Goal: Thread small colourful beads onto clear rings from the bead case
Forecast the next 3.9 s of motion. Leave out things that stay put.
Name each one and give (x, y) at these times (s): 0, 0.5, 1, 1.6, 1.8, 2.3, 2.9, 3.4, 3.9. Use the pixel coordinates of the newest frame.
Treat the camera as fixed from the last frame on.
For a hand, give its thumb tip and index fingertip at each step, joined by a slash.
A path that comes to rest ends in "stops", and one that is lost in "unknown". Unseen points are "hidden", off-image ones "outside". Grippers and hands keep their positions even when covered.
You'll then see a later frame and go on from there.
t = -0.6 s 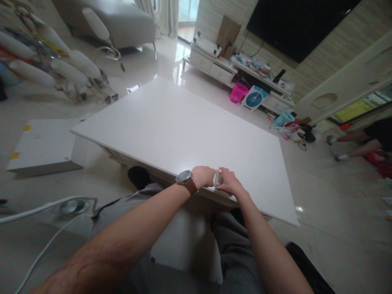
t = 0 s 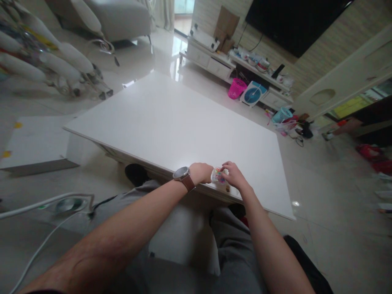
clear plastic bead case: (219, 176) (219, 175) (220, 176) (215, 175) (217, 175) (229, 171) (212, 170) stops
left hand: (210, 182)/(210, 176) (210, 182)/(210, 176) (209, 181)/(210, 175) (210, 182)/(210, 173) (209, 182)/(210, 174) (209, 182)/(210, 173) (208, 179)/(207, 171) (206, 175)/(205, 167) (205, 176)/(204, 168)
right hand: (222, 173)/(220, 173) (220, 172)/(218, 172) (223, 172)/(221, 171) (213, 182)/(212, 167) (215, 181)/(214, 169) (226, 177)/(228, 163) (207, 175)/(209, 162) (218, 161)/(222, 153) (215, 168)/(213, 167)

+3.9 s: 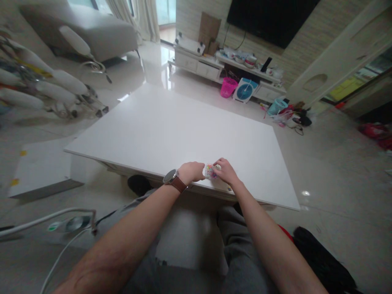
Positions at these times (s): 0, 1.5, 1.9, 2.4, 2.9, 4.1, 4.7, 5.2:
left hand: (204, 178)/(203, 170) (205, 181)/(205, 173) (206, 181)/(206, 174) (206, 182)/(206, 174) (206, 182)/(206, 174) (201, 171)/(204, 165) (204, 161)/(203, 162) (200, 161)/(201, 162)
right hand: (214, 169)/(212, 168) (211, 166)/(210, 168) (211, 166)/(210, 167) (213, 166)/(211, 166) (212, 166)/(212, 165) (208, 164)/(207, 164) (204, 160)/(206, 161) (215, 177)/(213, 165)

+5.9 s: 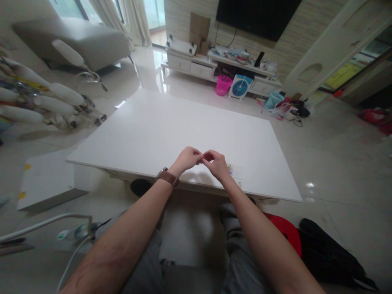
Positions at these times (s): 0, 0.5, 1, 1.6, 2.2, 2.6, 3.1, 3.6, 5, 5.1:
small orange-red bead: (202, 156) (199, 161) (196, 165) stops
left hand: (202, 157)/(203, 161) (192, 162)/(195, 161) (187, 164)/(189, 164) (189, 177)/(190, 172) (185, 176)/(186, 173) (193, 167)/(198, 167) (191, 164)/(194, 164) (195, 167)/(199, 166) (193, 168)/(194, 166) (193, 168)/(194, 168)
right hand: (201, 158)/(202, 159) (202, 165)/(199, 165) (213, 162)/(210, 159) (255, 185)/(252, 183) (240, 172)/(237, 171) (229, 169)/(226, 170) (222, 176)/(219, 167) (221, 175)/(219, 171) (222, 171)/(219, 169) (221, 170)/(219, 169)

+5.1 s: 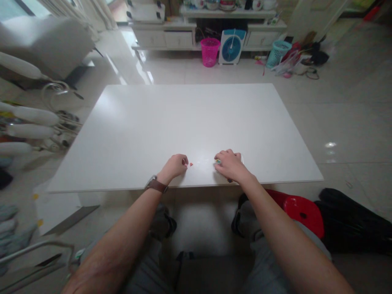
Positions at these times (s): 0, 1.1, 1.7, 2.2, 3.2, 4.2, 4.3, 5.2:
left hand: (186, 167)/(188, 166) (191, 166)/(194, 164) (191, 167)/(195, 168) (191, 167)/(196, 168) (192, 168)/(197, 167) (191, 168)/(196, 168) (192, 169)/(196, 166) (197, 170)/(201, 165)
right hand: (217, 164)/(215, 162) (214, 165)/(213, 163) (224, 160)/(221, 161) (221, 165)/(218, 167) (222, 164)/(219, 166) (220, 164)/(219, 167) (220, 163)/(219, 166) (208, 169)/(206, 167)

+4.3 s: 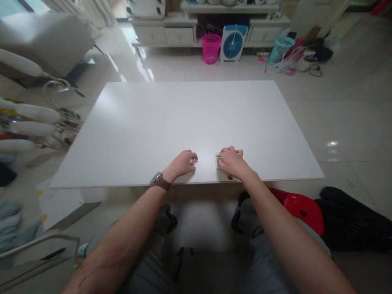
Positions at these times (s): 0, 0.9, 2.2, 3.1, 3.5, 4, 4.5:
right hand: (220, 160)/(219, 163) (208, 166)/(206, 165) (210, 172)/(204, 169) stops

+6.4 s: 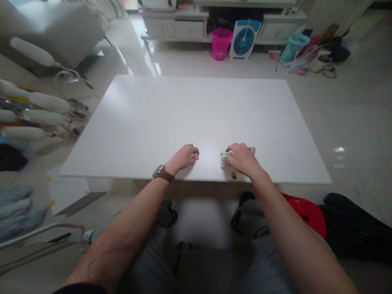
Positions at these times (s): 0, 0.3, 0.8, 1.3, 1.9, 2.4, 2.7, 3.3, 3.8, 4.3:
left hand: (195, 158)/(198, 158) (197, 155)/(198, 150) (193, 156)/(194, 154) (197, 156)/(200, 154) (197, 156)/(198, 155) (197, 156)/(200, 154) (197, 156)/(200, 154) (198, 156)/(201, 155) (197, 156)/(201, 155) (209, 157)/(208, 152)
right hand: (228, 155)/(225, 154) (226, 158)/(223, 159) (227, 160)/(223, 160) (226, 160)/(222, 159) (225, 161)/(222, 161) (224, 161)/(222, 160) (224, 160)/(221, 157) (225, 161)/(221, 158) (224, 160)/(222, 159) (214, 158)/(209, 154)

